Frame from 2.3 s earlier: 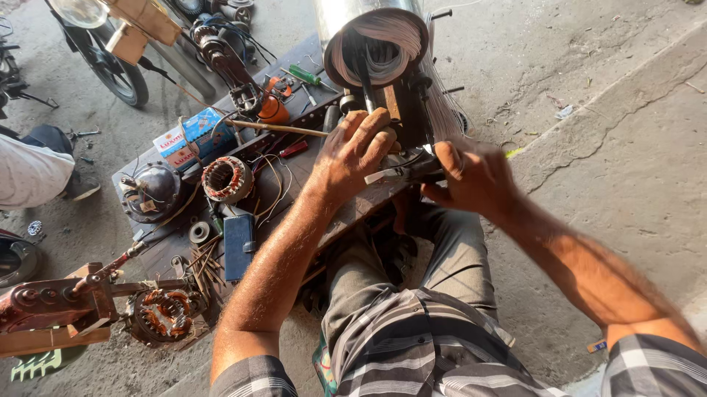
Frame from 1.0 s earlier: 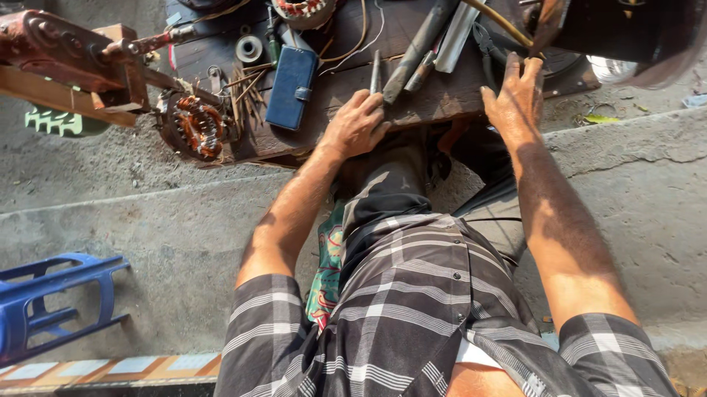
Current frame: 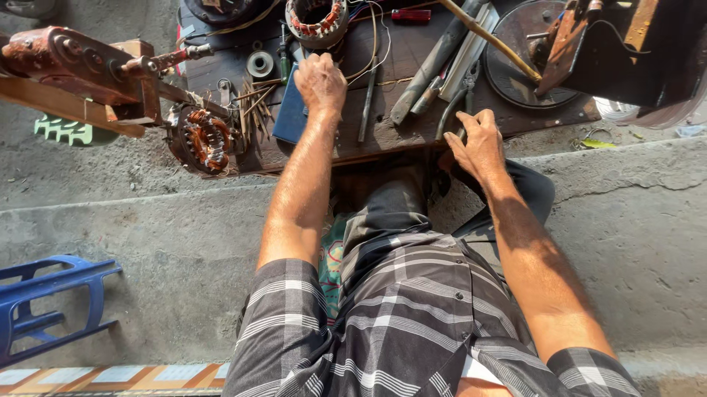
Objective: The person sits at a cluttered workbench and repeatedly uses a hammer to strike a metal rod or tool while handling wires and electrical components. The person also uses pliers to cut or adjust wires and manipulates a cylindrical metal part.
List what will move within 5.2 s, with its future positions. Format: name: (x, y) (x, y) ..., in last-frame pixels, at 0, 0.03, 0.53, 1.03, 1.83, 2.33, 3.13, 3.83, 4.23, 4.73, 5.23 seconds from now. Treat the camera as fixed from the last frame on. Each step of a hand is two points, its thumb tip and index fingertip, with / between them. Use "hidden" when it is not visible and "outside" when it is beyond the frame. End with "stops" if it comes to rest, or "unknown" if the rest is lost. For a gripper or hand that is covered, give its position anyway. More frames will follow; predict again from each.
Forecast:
short bamboo wedge: hidden hidden hidden hidden (499, 111) (510, 135) (535, 150) hidden hidden hidden hidden
left hand: (331, 66)/(330, 66) (331, 64)/(330, 66) (333, 58)/(336, 61) (337, 59)/(337, 68) (484, 112)/(483, 114) (494, 137)/(504, 123) (521, 151)/(530, 138) (615, 61)/(639, 26) (616, 55)/(614, 49) (597, 97)/(598, 73) (613, 94)/(593, 72)
right hand: (448, 136)/(459, 113) (448, 136)/(459, 113) (445, 140)/(456, 115) (440, 146)/(452, 122) (509, 132)/(517, 114) (516, 142)/(522, 132) (541, 155)/(556, 143) outside (704, 17)/outside (669, 1)/(680, 48) outside

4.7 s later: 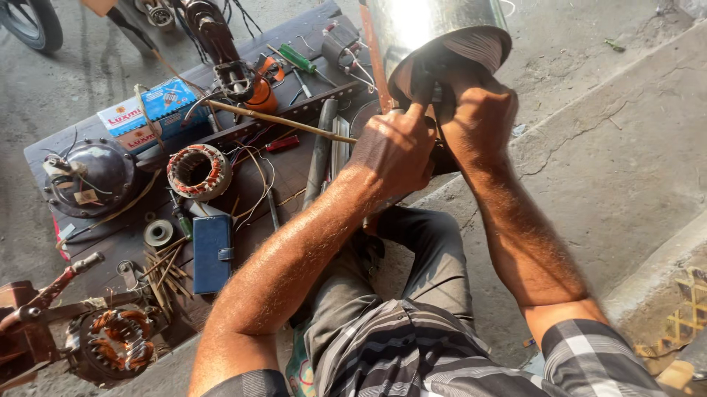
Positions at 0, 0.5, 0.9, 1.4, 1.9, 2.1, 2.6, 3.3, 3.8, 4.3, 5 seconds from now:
metal pliers: (344, 199) (344, 199) (344, 199) (344, 199) (344, 199) (344, 199) (344, 199) (344, 199) (344, 199) (344, 199) (351, 183)
left hand: (423, 156)/(415, 140) (431, 153)/(411, 142) (429, 156)/(415, 145) (427, 162)/(422, 130) (429, 163)/(422, 136) (425, 166)/(419, 137) (397, 154)/(395, 138) (431, 44)/(436, 41) (441, 43)/(443, 41) (292, 136)/(291, 133) (277, 210)/(259, 199)
right hand: (430, 86)/(454, 110) (445, 76)/(454, 82) (453, 77)/(458, 75) (462, 82)/(465, 76) (458, 80)/(461, 80) (453, 83)/(456, 86) (458, 76)/(460, 88) (427, 58)/(422, 54) (426, 61)/(414, 54) (388, 216)/(397, 214) (347, 218)/(360, 202)

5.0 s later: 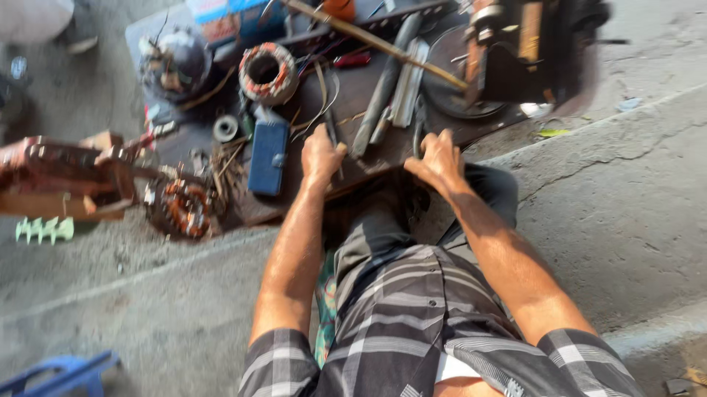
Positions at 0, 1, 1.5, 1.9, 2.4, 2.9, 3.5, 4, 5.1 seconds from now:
metal pliers: (421, 127) (545, 222) (565, 221) (537, 216) (523, 170) (521, 177) (503, 168) (456, 172) (440, 122)
thin steel rod: (333, 138) (529, 42) (533, 19) (530, 12) (534, 12) (533, 8) (536, 2) (338, 117) hidden
left hand: (341, 144)/(326, 130) (517, 145)/(524, 116) (521, 110)/(528, 80) (518, 99)/(524, 76) (531, 97)/(525, 74) (533, 94)/(523, 72) (533, 90)/(529, 66) (369, 137)/(361, 138) outside
right hand: (408, 164)/(425, 151) (501, 239)/(562, 213) (508, 229)/(550, 235) (505, 204)/(524, 226) (507, 187)/(530, 176) (512, 182)/(524, 178) (501, 196)/(510, 175) (458, 200)/(468, 164) (547, 8)/outside

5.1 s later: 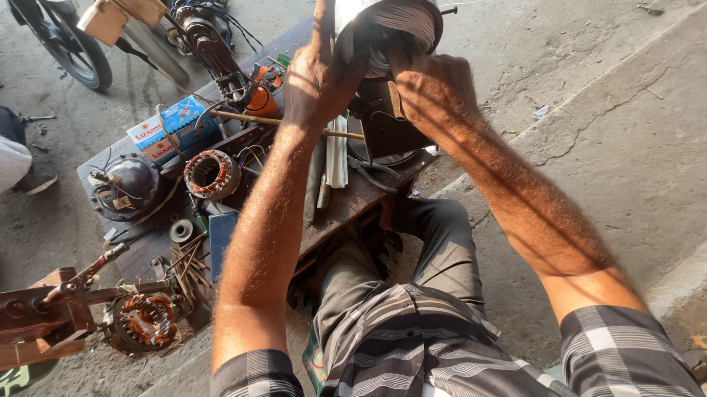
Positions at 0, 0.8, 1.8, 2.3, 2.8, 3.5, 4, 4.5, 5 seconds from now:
phone in blue flip case: (221, 243) (221, 243) (221, 243) (221, 243) (221, 243) (225, 249) (219, 272) stops
right hand: (405, 68)/(402, 61) (395, 136)/(386, 120) (436, 77)/(423, 66) (427, 73)/(424, 61) unknown

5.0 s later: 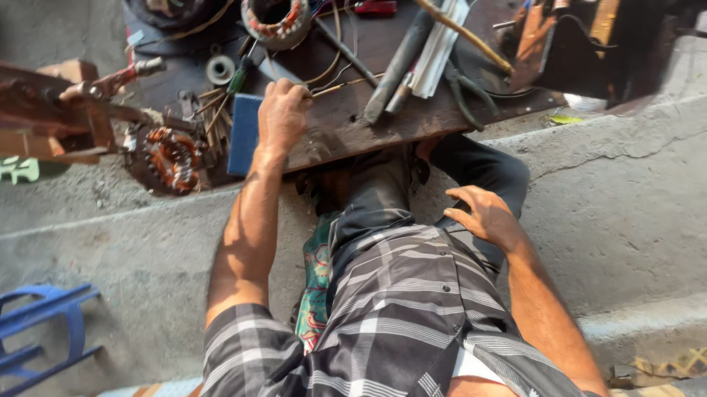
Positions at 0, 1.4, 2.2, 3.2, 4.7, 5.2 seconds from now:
long thin bamboo strip: (342, 85) (461, 150) (662, 101) hidden hidden hidden
left hand: (308, 96)/(306, 93) (429, 147)/(434, 130) (363, 118)/(334, 83) (430, 121)/(444, 95) outside unknown
right hand: (446, 212)/(450, 191) (479, 161)/(491, 159) (649, 104)/(668, 102) (642, 19)/(642, 30) (630, 28)/(644, 4) (643, 21)/(649, 16)

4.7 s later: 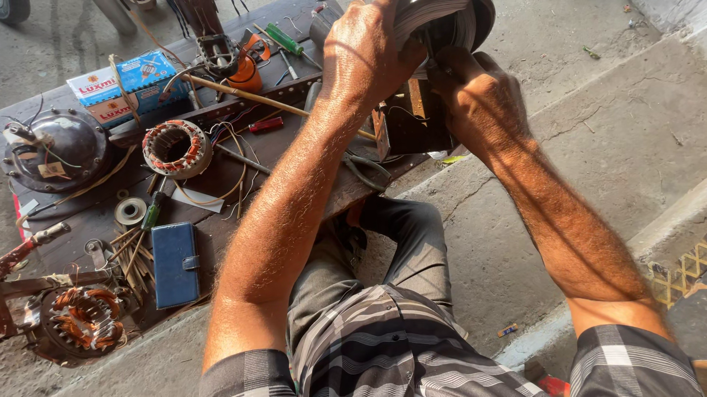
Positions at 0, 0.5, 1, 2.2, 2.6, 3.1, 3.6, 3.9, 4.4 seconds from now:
metal pliers: (365, 169) (365, 169) (365, 169) (494, 268) (481, 318) (455, 249) (451, 221) (452, 222) (449, 273)
thin steel rod: (243, 160) (243, 160) (243, 160) (437, 140) (442, 134) (444, 131) stops
steel cylindrical motor housing with windings: (442, 22) hidden hidden (439, 55) stops
right hand: (436, 91)/(436, 76) (436, 89)/(438, 86) (358, 184)/(365, 168) (465, 253)/(502, 245) (469, 273)/(499, 264) (456, 249)/(491, 231) (450, 233)/(485, 220) (448, 237)/(488, 217) (443, 235)/(475, 210)

